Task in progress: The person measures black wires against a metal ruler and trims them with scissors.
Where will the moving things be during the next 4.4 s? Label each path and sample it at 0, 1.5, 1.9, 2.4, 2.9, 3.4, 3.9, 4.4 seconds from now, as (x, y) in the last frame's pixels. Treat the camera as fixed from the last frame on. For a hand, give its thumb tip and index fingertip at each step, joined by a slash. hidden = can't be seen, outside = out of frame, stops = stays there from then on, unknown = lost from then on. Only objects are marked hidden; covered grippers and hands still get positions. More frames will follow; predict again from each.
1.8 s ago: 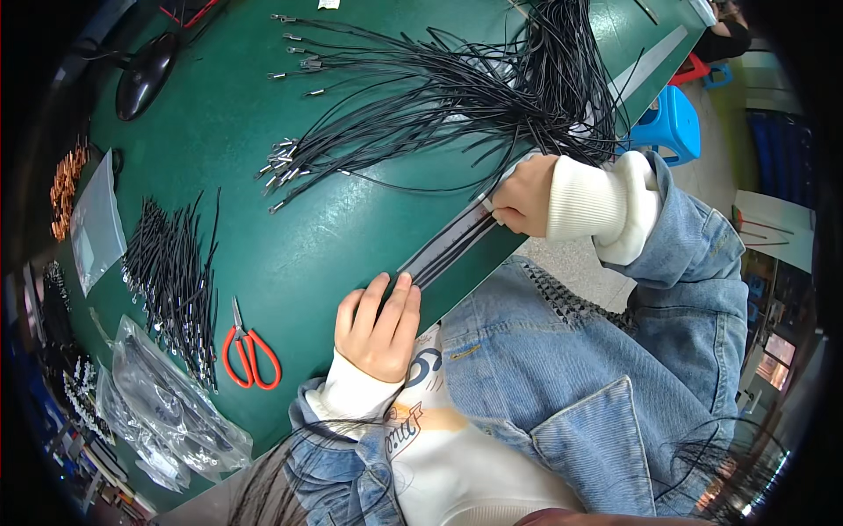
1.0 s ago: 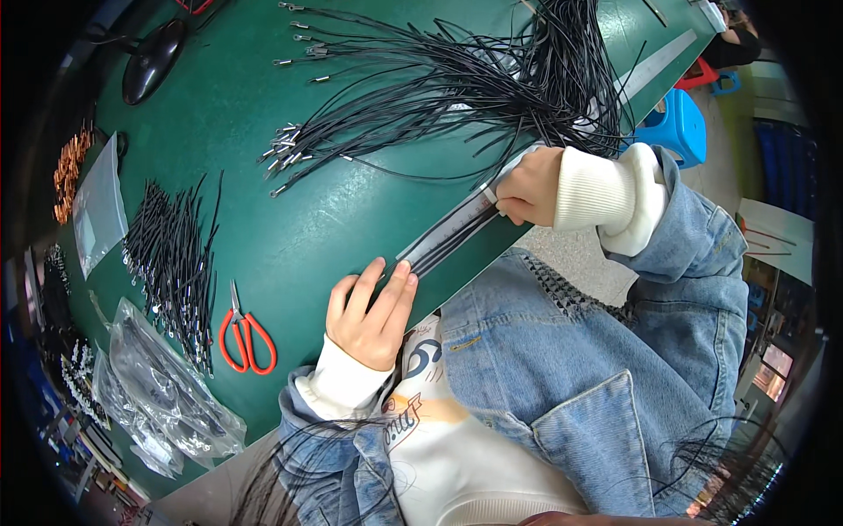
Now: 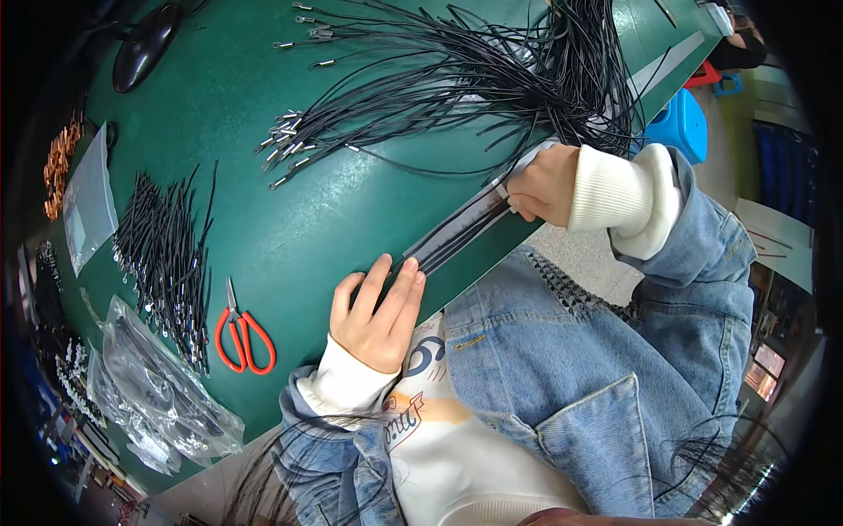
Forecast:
red-handled scissors: (240, 329) (237, 340) (412, 349) (447, 287) (450, 284) (448, 279) (442, 280) (438, 287)
small bunch of black wires with ring terminals: (460, 233) (445, 230) (367, 231) (362, 247) (360, 249) (358, 247) (353, 251) (363, 239)
left hand: (406, 301)/(413, 274) (252, 363)/(234, 351) (409, 349)/(396, 307) (444, 307)/(430, 272) (446, 301)/(432, 264) (443, 287)/(433, 260) (440, 289)/(429, 270) (441, 284)/(439, 275)
right hand: (520, 197)/(531, 206) (516, 207)/(536, 217) (454, 210)/(482, 227) (456, 230)/(472, 240) (456, 229)/(471, 239) (454, 229)/(468, 236) (445, 227)/(460, 239) (434, 232)/(453, 244)

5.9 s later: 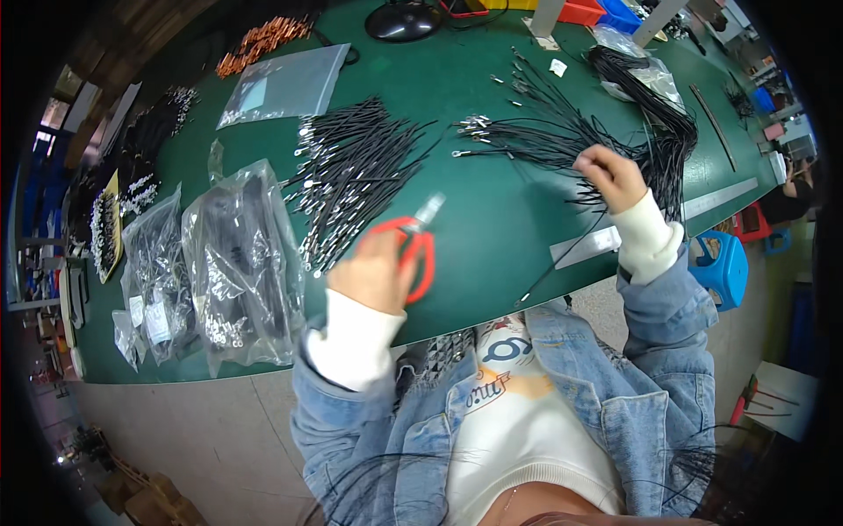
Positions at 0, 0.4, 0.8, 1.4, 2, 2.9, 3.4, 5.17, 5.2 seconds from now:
pair of black wires with ring terminals: (560, 259) (560, 259) (564, 253) (531, 265) (559, 263) (557, 261) (561, 260) (575, 256) (575, 256)
left hand: (402, 252)/(389, 237) (442, 285)/(435, 259) (534, 300)/(528, 287) (497, 285)/(495, 265) (531, 279)/(532, 261) (533, 275)/(538, 266) stops
right hand: (579, 164)/(579, 163) (555, 136)/(563, 114) (574, 210)/(570, 194) (546, 267)/(541, 257) (573, 265)/(572, 261) (563, 261)/(571, 254) (567, 264)/(575, 256) (610, 249)/(610, 254) (609, 248)/(609, 254)

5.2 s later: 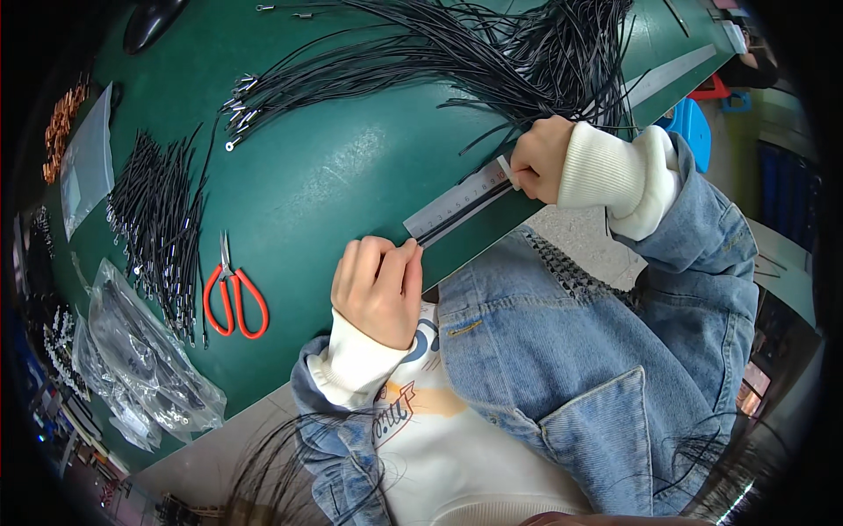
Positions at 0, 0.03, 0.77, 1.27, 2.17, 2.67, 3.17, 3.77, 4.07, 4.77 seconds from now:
red-handled scissors: (232, 288) (232, 288) (232, 288) (232, 288) (232, 288) (232, 288) (232, 288) (232, 288) (232, 288) (339, 327)
pair of black wires with ring terminals: (464, 212) (464, 212) (463, 213) (464, 213) (461, 212) (460, 211) (459, 209) (460, 209) (448, 210) (344, 200)
right hand: (524, 175)/(527, 180) (523, 175)/(526, 179) (521, 177)/(536, 190) (522, 175)/(540, 190) (520, 172)/(526, 172) (515, 171)/(523, 170) (524, 167)/(532, 176) (517, 171)/(531, 185) (519, 180)/(531, 189) (439, 183)/(446, 200)

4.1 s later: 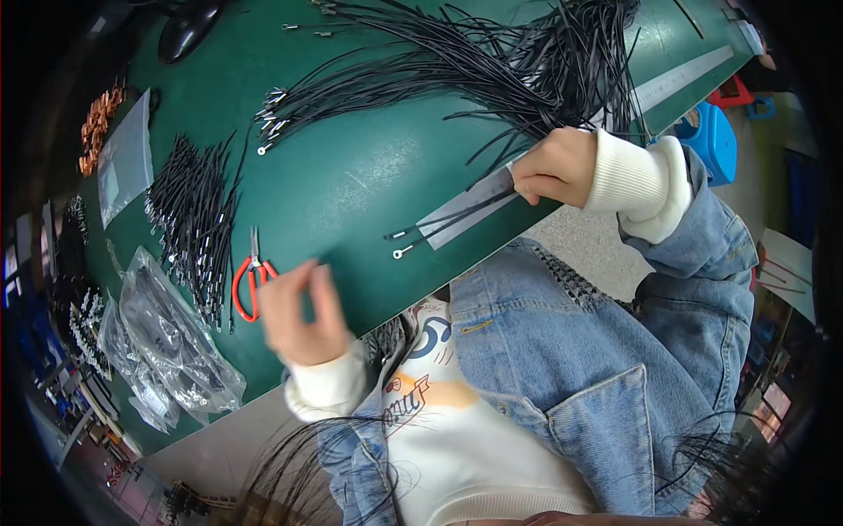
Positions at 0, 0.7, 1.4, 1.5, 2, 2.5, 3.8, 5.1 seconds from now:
red-handled scissors: (256, 276) (350, 326) (434, 254) (434, 253) (434, 252) (435, 251) (343, 145) (258, 272)
pair of black wires with ring terminals: (458, 216) (357, 205) (359, 220) (359, 218) (356, 220) (356, 219) hidden hidden
left hand: (316, 273)/(308, 262) (368, 316)/(365, 293) (431, 276)/(423, 239) (430, 275)/(423, 239) (434, 273)/(422, 242) (434, 272)/(424, 244) (339, 162)/(323, 148) (325, 293)/(303, 277)
right hand: (525, 186)/(538, 195) (442, 189)/(450, 206) (442, 202)/(449, 209) (442, 201)/(449, 208) (441, 204)/(447, 208) (440, 201)/(445, 209) (456, 185)/(455, 178) (435, 44)/(413, 36)

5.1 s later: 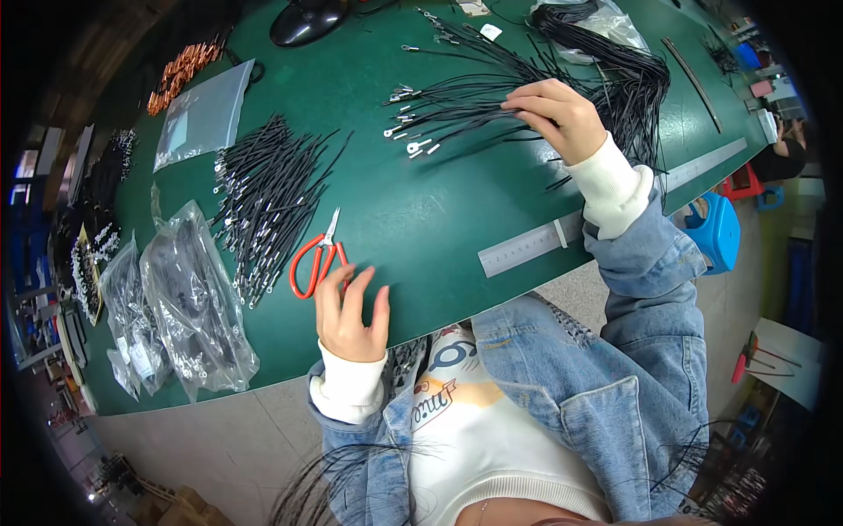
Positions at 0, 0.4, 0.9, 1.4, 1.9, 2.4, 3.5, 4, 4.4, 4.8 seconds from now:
small bunch of black wires with ring terminals: (481, 121) (492, 167) (511, 260) (499, 266) (497, 269) (500, 269) (494, 266) (498, 266) stops
left hand: (380, 293)/(368, 272) (410, 291)/(404, 267) (490, 290)/(499, 244) (477, 276)/(478, 261) (488, 278)/(481, 272) (482, 280)/(480, 268) (468, 283)/(471, 272) (474, 282)/(476, 269) (476, 277)/(473, 269) (467, 283)/(473, 270)
right hand: (524, 114)/(511, 103) (516, 178)/(502, 166) (532, 262)/(532, 262) (516, 267)/(516, 261) (509, 274)/(507, 266) (513, 273)/(511, 267) (514, 261)/(518, 256) (517, 259)/(523, 251) (526, 263)/(538, 252) (521, 260)/(535, 253)

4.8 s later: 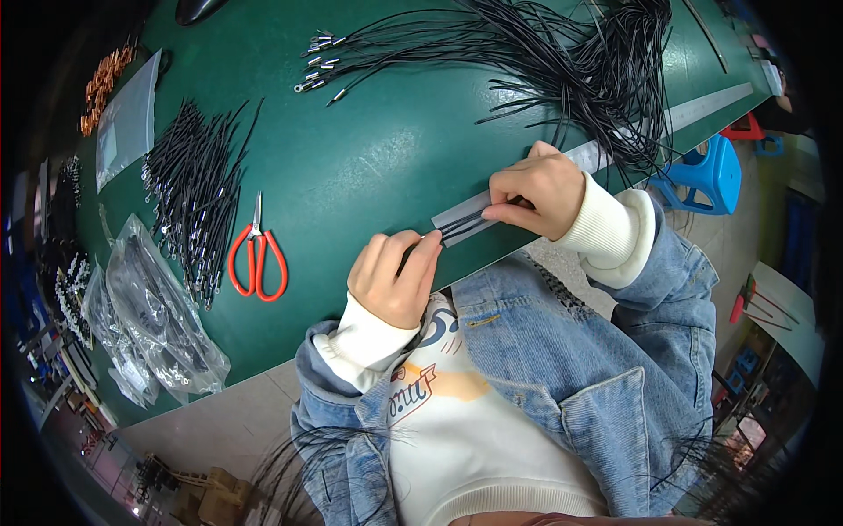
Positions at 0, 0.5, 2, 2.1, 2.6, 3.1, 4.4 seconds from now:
small bunch of black wires with ring terminals: (468, 224) (468, 223) (474, 222) (475, 221) (476, 222) (480, 221) (498, 213)
right hand: (491, 219)/(508, 210) (492, 219)/(506, 205) (505, 216)/(518, 203) (507, 214)/(519, 202) (509, 206)/(520, 206) (514, 204)/(523, 208) (555, 188)/(564, 196)

